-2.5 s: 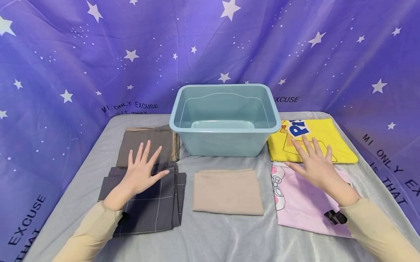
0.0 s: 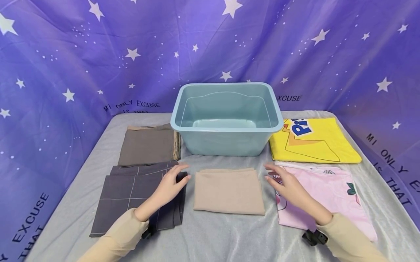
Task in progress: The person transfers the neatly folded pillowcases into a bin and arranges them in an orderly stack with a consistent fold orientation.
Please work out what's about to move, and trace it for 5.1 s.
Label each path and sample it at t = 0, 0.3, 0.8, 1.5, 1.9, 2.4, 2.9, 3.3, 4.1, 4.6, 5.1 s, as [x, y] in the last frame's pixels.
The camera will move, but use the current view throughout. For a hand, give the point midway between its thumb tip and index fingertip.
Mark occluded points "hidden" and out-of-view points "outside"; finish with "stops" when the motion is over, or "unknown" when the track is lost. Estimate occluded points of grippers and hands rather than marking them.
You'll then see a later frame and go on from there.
beige folded pillowcase: [228, 191] [228, 191] [228, 191] [228, 191] [228, 191] [228, 191] [228, 191] [228, 190] [228, 183] [228, 178] [229, 174]
left hand: [192, 172] [195, 173] [197, 176] [200, 180] [201, 181] [203, 183] [204, 184] [203, 182] [200, 174] [199, 169] [197, 165]
right hand: [269, 172] [266, 176] [264, 179] [264, 181] [261, 183] [258, 185] [258, 185] [258, 184] [259, 176] [261, 172] [264, 168]

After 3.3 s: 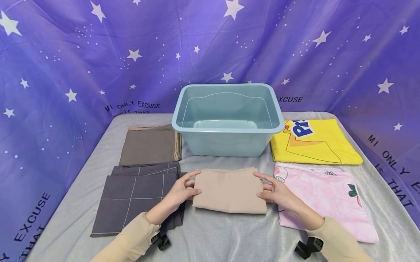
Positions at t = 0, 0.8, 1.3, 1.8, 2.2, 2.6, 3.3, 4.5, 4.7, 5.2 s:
beige folded pillowcase: [229, 191] [229, 183] [229, 178] [230, 175] [230, 172] [231, 169] [232, 157] [234, 126] [234, 121] [236, 114]
left hand: [203, 182] [201, 175] [200, 169] [198, 165] [197, 162] [196, 159] [195, 146] [202, 118] [204, 114] [207, 106]
right hand: [259, 185] [260, 177] [262, 173] [265, 169] [268, 166] [269, 162] [273, 148] [269, 117] [269, 113] [269, 105]

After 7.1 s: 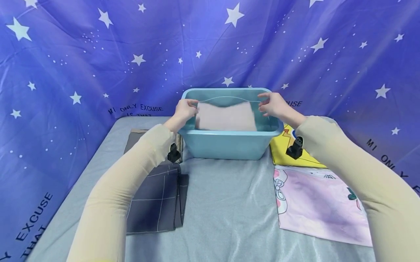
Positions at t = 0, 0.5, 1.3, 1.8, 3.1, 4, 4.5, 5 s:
beige folded pillowcase: [226, 119] [221, 128] stops
left hand: [200, 106] [202, 105] [210, 110] [217, 118] [246, 148] [266, 164] [271, 172] [277, 179]
right hand: [262, 102] [261, 105] [263, 112] [268, 120] [296, 148] [323, 162] [337, 171] [351, 178]

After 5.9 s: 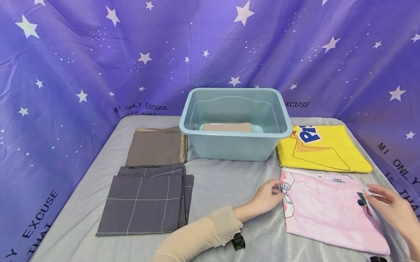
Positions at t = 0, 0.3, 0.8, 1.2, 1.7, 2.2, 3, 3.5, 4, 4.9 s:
pink printed folded pillowcase: [328, 209] [328, 209] [328, 209] [327, 208] [328, 209] [327, 209] [327, 208] [327, 208] [326, 207] [316, 200]
left hand: [288, 190] [288, 190] [291, 192] [292, 193] [294, 195] [295, 195] [295, 196] [295, 196] [293, 195] [281, 190]
right hand: [370, 189] [370, 191] [370, 193] [368, 195] [367, 191] [368, 190] [363, 196] [363, 196] [365, 195] [353, 188]

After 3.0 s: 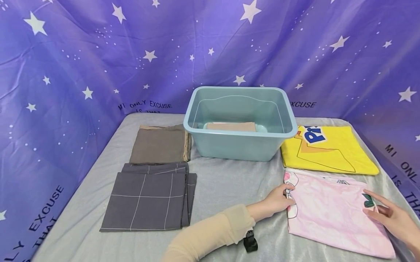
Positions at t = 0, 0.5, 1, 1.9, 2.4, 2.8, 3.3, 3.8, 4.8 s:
pink printed folded pillowcase: [331, 210] [331, 210] [331, 208] [320, 202] [311, 199] [302, 197] [290, 194] [277, 191] [260, 186]
left hand: [299, 197] [299, 197] [297, 195] [285, 191] [276, 189] [268, 187] [257, 185] [243, 183] [223, 178]
right hand: [369, 198] [369, 198] [371, 198] [359, 190] [349, 186] [341, 183] [328, 181] [314, 178] [301, 174]

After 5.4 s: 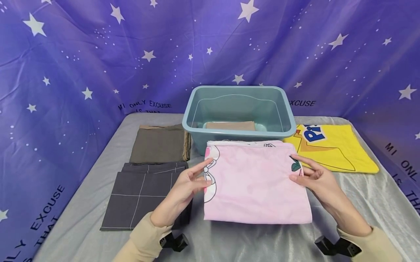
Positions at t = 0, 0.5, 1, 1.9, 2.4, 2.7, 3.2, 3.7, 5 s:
pink printed folded pillowcase: [254, 181] [253, 173] [253, 161] [249, 140] [248, 130] [247, 127] [246, 119] [244, 113] [240, 107]
left hand: [215, 172] [212, 163] [210, 150] [210, 130] [211, 123] [212, 119] [212, 112] [212, 106] [210, 98]
right hand: [298, 168] [298, 158] [296, 145] [288, 124] [284, 116] [283, 113] [282, 105] [279, 100] [274, 94]

